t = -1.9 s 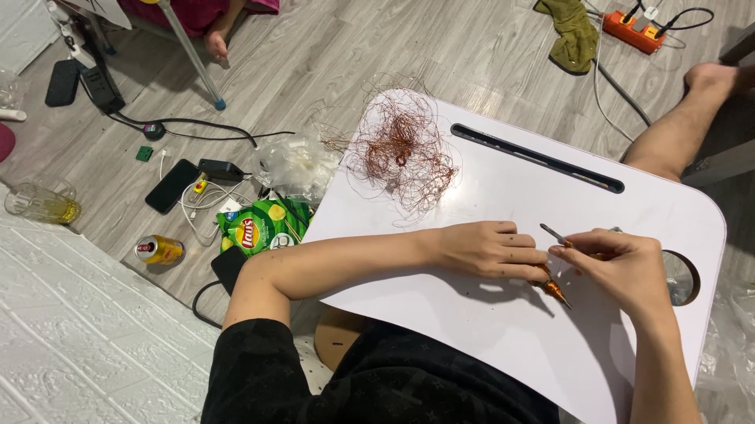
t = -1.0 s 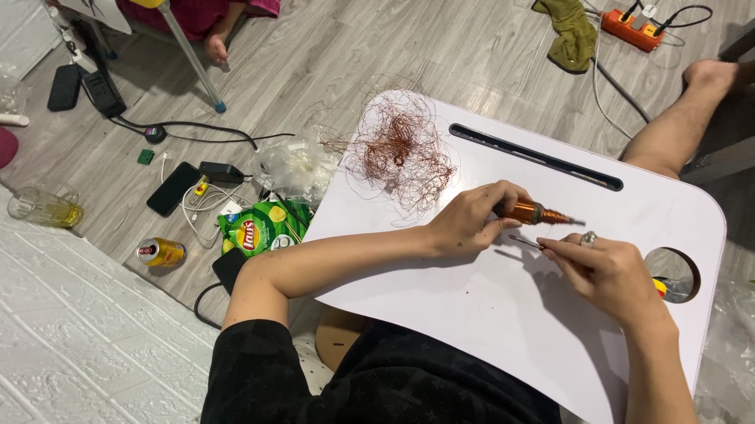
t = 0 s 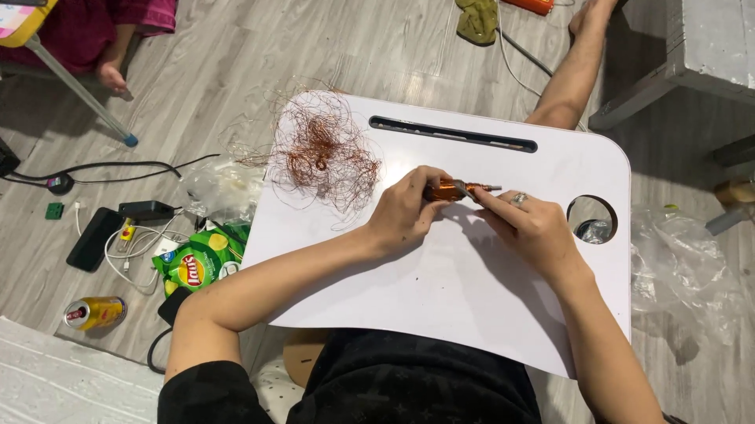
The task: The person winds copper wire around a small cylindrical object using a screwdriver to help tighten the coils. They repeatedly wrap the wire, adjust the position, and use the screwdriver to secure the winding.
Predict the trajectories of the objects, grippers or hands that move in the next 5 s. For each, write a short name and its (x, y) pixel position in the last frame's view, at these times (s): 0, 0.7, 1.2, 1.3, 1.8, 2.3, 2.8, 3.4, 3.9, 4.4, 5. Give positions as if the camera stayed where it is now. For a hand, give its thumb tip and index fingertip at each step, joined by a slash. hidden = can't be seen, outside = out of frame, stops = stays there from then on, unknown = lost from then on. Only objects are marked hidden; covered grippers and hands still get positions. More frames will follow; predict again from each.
copper-wound motor armature: (453, 190) (474, 224) (470, 222) (466, 212) (468, 208) (466, 195) (460, 194) (454, 192) (456, 193) (453, 191) (471, 258)
red and yellow screwdriver: (490, 208) (519, 234) (510, 221) (504, 217) (520, 224) (516, 214) (509, 203) (510, 244) (499, 253) (502, 243) (542, 244)
left hand: (448, 201)/(440, 187) (459, 229)/(463, 224) (443, 230)/(466, 221) (450, 216)/(456, 212) (459, 227)/(479, 203) (454, 209)/(461, 200) (454, 207)/(454, 198) (451, 204)/(447, 196) (451, 206)/(447, 197) (452, 203)/(446, 193) (461, 254)/(467, 258)
right hand: (487, 205)/(477, 194) (505, 247)/(489, 246) (504, 220)/(500, 222) (499, 219)/(502, 218) (494, 226)/(501, 219) (477, 227)/(483, 217) (462, 223)/(470, 219) (456, 228)/(466, 216) (461, 232)/(461, 221) (458, 223)/(449, 223) (471, 251)/(490, 245)

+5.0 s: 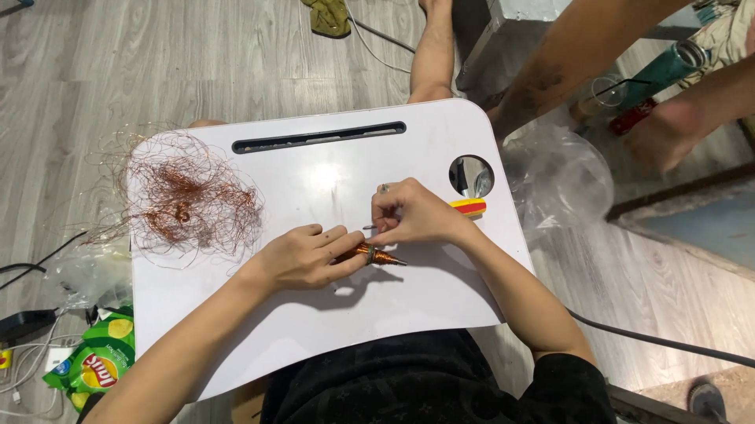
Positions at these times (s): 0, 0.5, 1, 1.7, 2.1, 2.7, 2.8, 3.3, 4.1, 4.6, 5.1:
copper-wound motor armature: (367, 253) (351, 247) (350, 219) (347, 240) (352, 260) (346, 230) (349, 221) (328, 215) (354, 253) (342, 230) (335, 214)
red and yellow screwdriver: (427, 216) (426, 206) (420, 224) (423, 220) (424, 214) (416, 218) (412, 219) (404, 221) (407, 226) (396, 231) (394, 224)
left hand: (356, 252)/(364, 254) (346, 240)/(351, 243) (340, 232)/(348, 207) (355, 252)/(355, 224) (356, 268)/(350, 250) (347, 233)/(353, 220) (343, 228)/(349, 213) (342, 222)/(336, 197) (360, 252)/(356, 246) (357, 229)/(349, 218) (352, 218)/(339, 200)
right hand: (369, 244)/(384, 232) (361, 234)/(380, 231) (358, 239)/(360, 240) (363, 232)/(361, 231) (359, 239)/(376, 228) (360, 237)/(370, 234) (353, 240)/(360, 234) (355, 229)/(352, 225) (366, 234)/(366, 228) (360, 232)/(356, 225) (362, 251)/(354, 251)

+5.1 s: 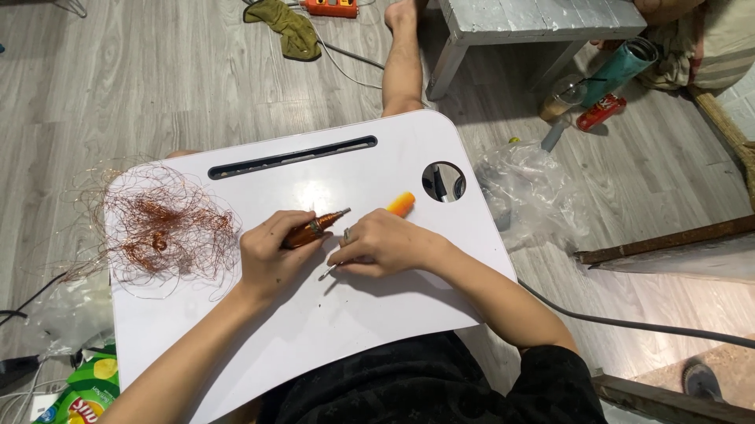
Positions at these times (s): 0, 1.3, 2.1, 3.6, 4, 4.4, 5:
copper-wound motor armature: (311, 230) (307, 234) (312, 243) (316, 245) (333, 259) (316, 245) (315, 231)
red and yellow screwdriver: (370, 234) (369, 240) (378, 221) (377, 235) (373, 237) (377, 239) (377, 242)
left hand: (328, 233)/(314, 216) (324, 247)/(314, 218) (329, 254)/(321, 233) (330, 256)/(327, 234) (342, 261)/(325, 244) (332, 247)/(307, 219) (333, 235)/(303, 214)
right hand: (341, 264)/(334, 264) (327, 270)/(330, 265) (335, 246)/(337, 233) (353, 245)/(344, 235) (344, 240)/(347, 238) (339, 244)/(338, 237) (352, 272)/(349, 268)

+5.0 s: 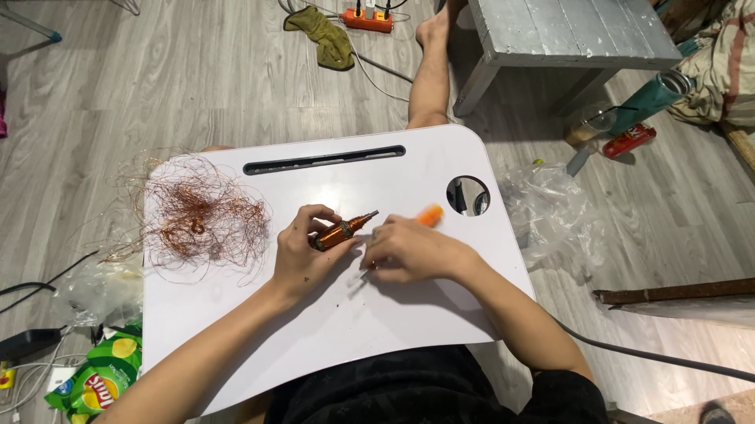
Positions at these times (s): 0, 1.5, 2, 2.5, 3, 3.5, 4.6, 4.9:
copper-wound motor armature: (340, 232) (357, 285) (349, 262) (336, 239) (330, 233) (324, 227) (357, 277) (355, 275)
red and yellow screwdriver: (399, 247) (393, 237) (385, 248) (380, 262) (373, 257) (377, 246) (406, 235) (408, 235)
left hand: (356, 238)/(330, 215) (370, 294)/(358, 251) (353, 266)/(339, 252) (346, 250)/(327, 230) (342, 241)/(324, 225) (337, 232)/(311, 213) (368, 292)/(358, 236) (364, 288)/(355, 236)
right hand: (373, 275)/(370, 271) (372, 257)/(352, 218) (363, 253)/(368, 247) (365, 272)/(357, 272) (359, 261)/(350, 256) (348, 279)/(342, 276) (372, 253)/(365, 250) (374, 245)/(366, 244)

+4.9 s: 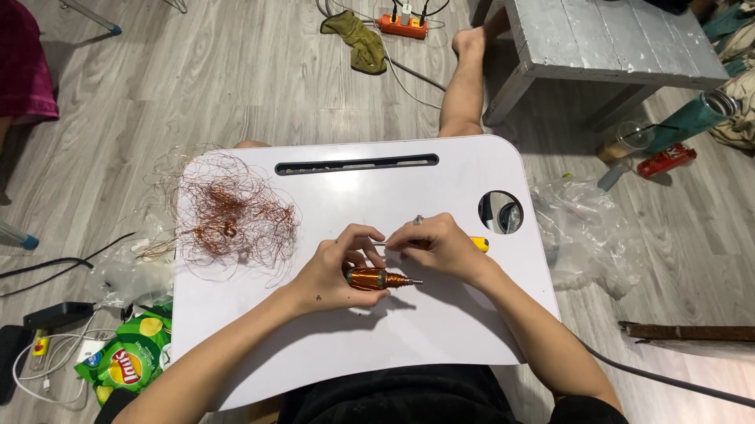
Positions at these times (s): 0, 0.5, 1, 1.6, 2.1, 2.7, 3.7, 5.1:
copper-wound motor armature: (377, 279) (380, 289) (364, 251) (355, 231) (379, 286) (368, 254) (369, 247) (368, 237)
red and yellow screwdriver: (432, 244) (418, 236) (407, 267) (413, 258) (408, 251) (419, 265) (415, 248) (422, 236)
left hand: (385, 293)/(380, 241) (386, 302)/(383, 257) (374, 262)/(358, 239) (369, 239)/(348, 219) (391, 298)/(383, 269) (383, 262)/(369, 240) (378, 255)/(363, 250) (375, 246)/(370, 221)
right hand: (397, 251)/(390, 249) (398, 239)/(405, 225) (380, 264)/(382, 262) (379, 267)/(378, 268) (385, 255)/(395, 247) (378, 280)/(385, 270) (394, 252)/(394, 248) (396, 239)/(400, 241)

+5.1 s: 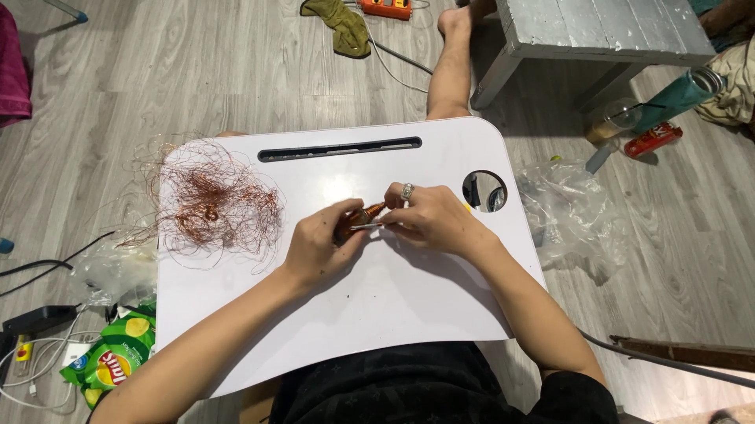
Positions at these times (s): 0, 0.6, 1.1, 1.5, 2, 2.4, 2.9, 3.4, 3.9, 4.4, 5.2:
copper-wound motor armature: (360, 219) (345, 204) (347, 205) (341, 199) (341, 199) (338, 199) (376, 252) (380, 258) (384, 245) (356, 215) (369, 247)
red and yellow screwdriver: (414, 217) (407, 232) (407, 233) (407, 246) (404, 239) (409, 236) (420, 228) (431, 229) (421, 219) (413, 246) (421, 219)
left hand: (366, 227)/(361, 202) (358, 213)/(341, 192) (359, 211)/(339, 190) (354, 206)/(332, 187) (353, 206)/(332, 187) (348, 204)/(332, 191) (385, 260)/(378, 243) (381, 263)/(371, 261) (382, 246)/(385, 245) (365, 221)/(356, 204) (378, 255)/(355, 252)
right hand: (388, 220)/(391, 222) (371, 226)/(369, 221) (359, 252)/(377, 244) (363, 243)/(371, 242) (356, 257)/(371, 250) (366, 245)/(374, 247) (380, 239)/(389, 238) (399, 239)/(404, 232) (393, 217)/(402, 221) (380, 253)/(379, 254) (387, 225)/(384, 220)

